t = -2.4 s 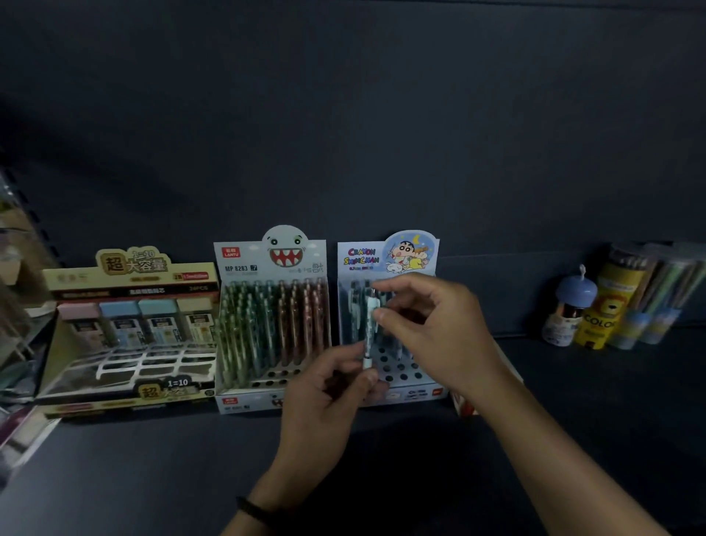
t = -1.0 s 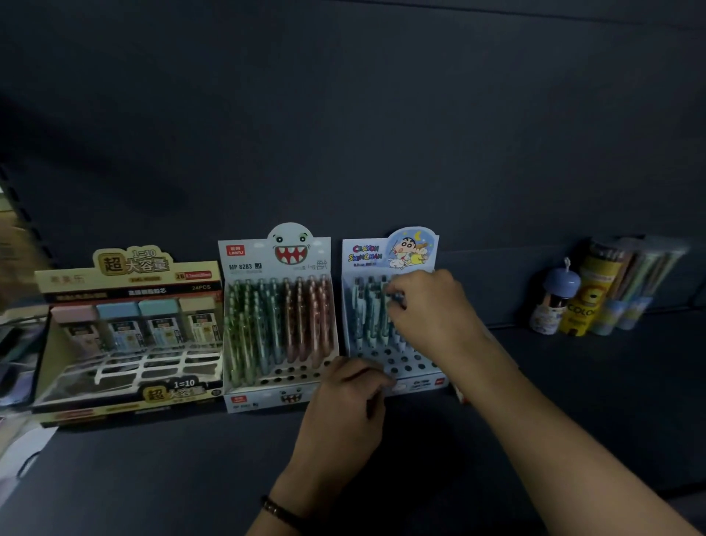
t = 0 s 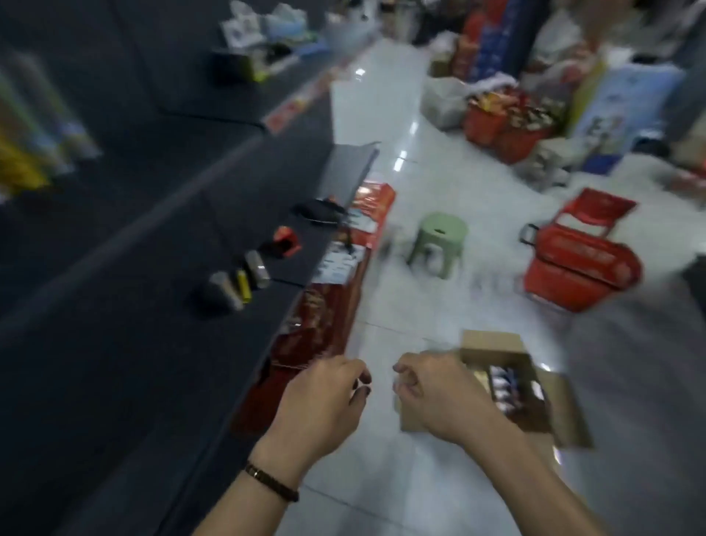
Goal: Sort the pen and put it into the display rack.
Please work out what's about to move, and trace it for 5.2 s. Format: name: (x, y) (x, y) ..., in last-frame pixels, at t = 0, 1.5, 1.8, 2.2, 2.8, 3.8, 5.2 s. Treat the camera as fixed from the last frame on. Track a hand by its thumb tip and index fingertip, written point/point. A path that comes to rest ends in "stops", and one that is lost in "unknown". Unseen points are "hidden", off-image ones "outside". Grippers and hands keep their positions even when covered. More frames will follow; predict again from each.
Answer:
bunch of pastel pens: hidden (531, 435) (531, 440) (529, 428) (554, 329) (275, 391) outside
mint green pen: hidden hidden hidden hidden (568, 330) (285, 340) outside
left hand: (370, 384)/(370, 376) (522, 433)/(520, 431) (528, 444)/(520, 445) (529, 431)/(529, 434) (564, 330)/(567, 334) (284, 373)/(288, 360) outside
right hand: (396, 381)/(394, 374) (555, 407)/(555, 411) (552, 416)/(555, 416) (554, 411)/(557, 413) (569, 315)/(567, 309) (272, 308)/(257, 289) outside

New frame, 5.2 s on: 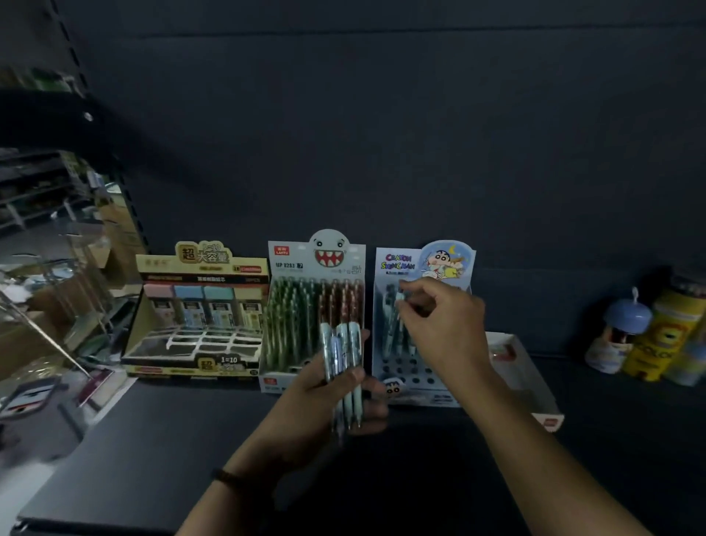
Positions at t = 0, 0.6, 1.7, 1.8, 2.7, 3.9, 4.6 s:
bunch of pastel pens: (342, 374) (347, 360) (339, 356) (342, 357) (357, 366) hidden hidden
mint green pen: hidden hidden hidden hidden (381, 351) (412, 328) hidden
light blue pen: hidden hidden hidden hidden hidden (378, 357) (473, 335)
mint green pen: hidden hidden hidden hidden hidden (360, 351) (409, 338)
left hand: (359, 367)/(368, 342) (365, 354)/(381, 347) (355, 366)/(372, 348) (356, 363)/(372, 356) (376, 371)/(389, 355) (368, 364)/(385, 355) (413, 362)/(432, 361)
right hand: (402, 301)/(400, 286) (391, 309)/(391, 296) (410, 307)/(411, 292) (407, 311)/(407, 297) (382, 330)/(387, 296) (424, 313)/(422, 294) (495, 313)/(512, 282)

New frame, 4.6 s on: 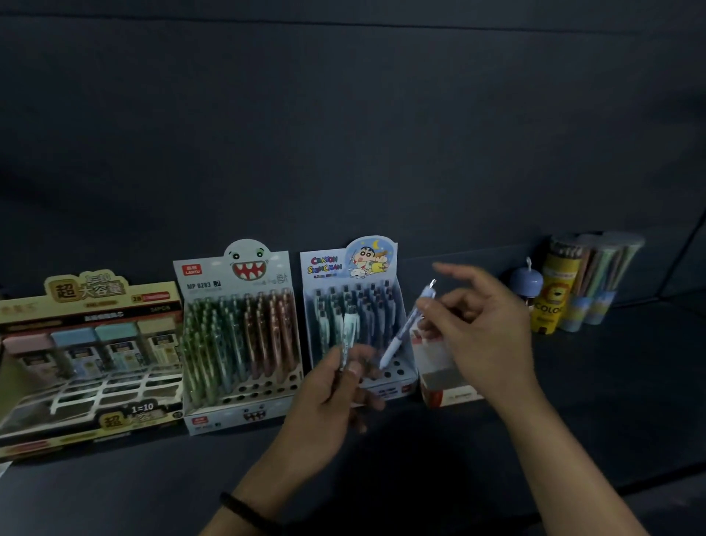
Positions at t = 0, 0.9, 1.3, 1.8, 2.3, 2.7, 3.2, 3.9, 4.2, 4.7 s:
light blue pen: (407, 326) (396, 318) (391, 326) (391, 326) (391, 326) (391, 326) (391, 326) hidden hidden hidden
mint green pen: (347, 340) (323, 342) (320, 347) (332, 336) (332, 331) (322, 343) (319, 352) hidden hidden hidden
left hand: (355, 364)/(373, 359) (314, 362)/(332, 359) (316, 365)/(330, 354) (323, 365)/(333, 350) (324, 407)/(335, 381) (318, 413)/(331, 387) (361, 446)/(363, 433) unknown
right hand: (423, 301)/(434, 269) (400, 297)/(398, 282) (397, 298)/(394, 282) (341, 321)/(337, 290) (340, 316)/(334, 294) (329, 338)/(322, 319) (413, 448)/(415, 425) unknown

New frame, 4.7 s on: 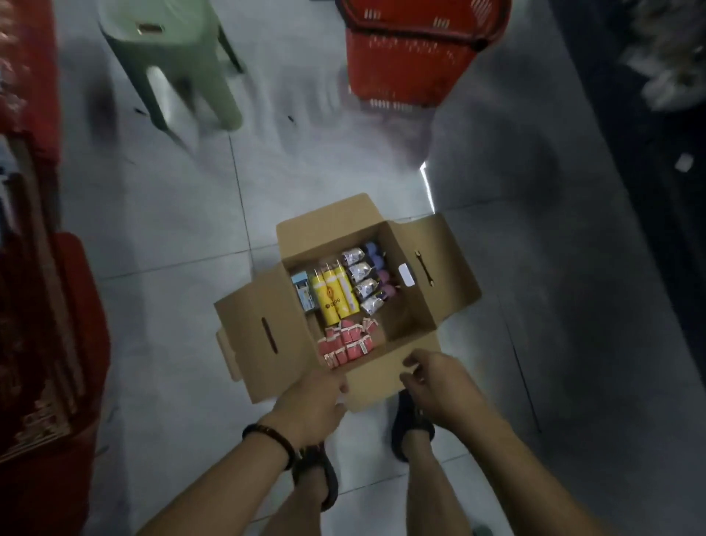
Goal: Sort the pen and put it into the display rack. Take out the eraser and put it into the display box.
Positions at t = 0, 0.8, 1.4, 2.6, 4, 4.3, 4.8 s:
left hand: (344, 401)/(347, 390) (360, 346)/(358, 324) (356, 344)/(357, 325) unknown
right hand: (400, 371)/(403, 362) (392, 324)/(394, 326) (391, 325)/(392, 327) unknown

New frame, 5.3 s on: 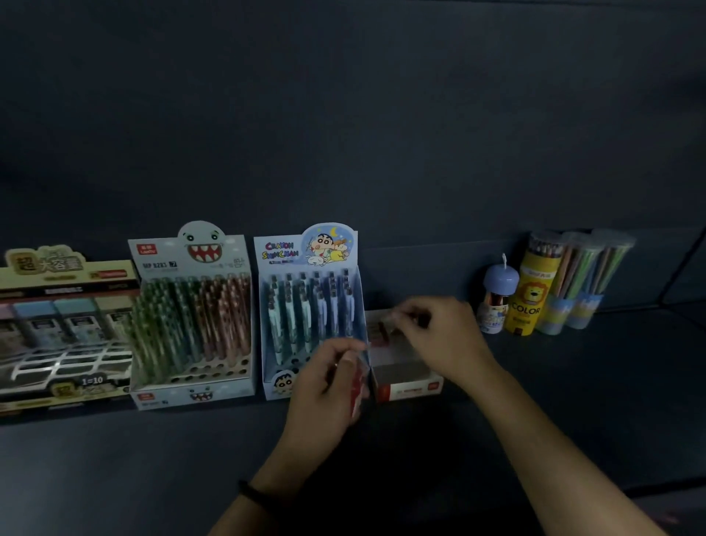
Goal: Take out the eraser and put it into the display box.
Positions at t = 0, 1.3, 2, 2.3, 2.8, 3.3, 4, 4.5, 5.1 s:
handful of red and white erasers: (357, 385) (356, 404) hidden hidden hidden hidden hidden hidden hidden
red and white eraser: hidden hidden hidden (359, 379) (372, 358) (381, 364) (385, 344) hidden hidden
red and white eraser: hidden hidden hidden hidden hidden (342, 376) (366, 387) (347, 362) (370, 366)
left hand: (349, 350)/(366, 353) (357, 351)/(368, 362) (384, 377)/(380, 376) (360, 384)/(359, 351) (367, 367)/(355, 339) (371, 369)/(373, 354) (367, 389)/(388, 384) (347, 377)/(358, 341) (357, 355)/(353, 361)
right hand: (397, 315)/(390, 319) (405, 333)/(411, 333) (397, 331)/(407, 338) (383, 337)/(377, 333) (377, 372)/(374, 348) (390, 366)/(393, 363) (388, 347)/(381, 343) (390, 325)/(388, 330) (378, 373)/(370, 353)

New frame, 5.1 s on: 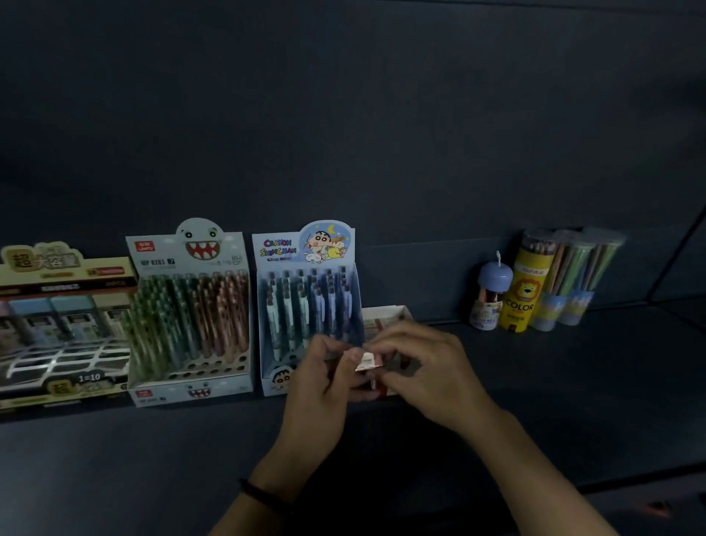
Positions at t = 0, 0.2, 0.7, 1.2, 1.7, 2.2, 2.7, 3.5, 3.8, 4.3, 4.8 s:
red and white eraser: (368, 360) (395, 330) (407, 337) (404, 338) hidden hidden hidden hidden hidden hidden hidden
left hand: (355, 350)/(352, 356) (375, 370)/(375, 345) (380, 384)/(391, 373) (378, 389)/(390, 375) (479, 467)/(494, 468) unknown
right hand: (376, 368)/(369, 348) (406, 344)/(406, 335) (414, 338)/(409, 342) (405, 333)/(403, 341) (564, 528)/(561, 516) unknown

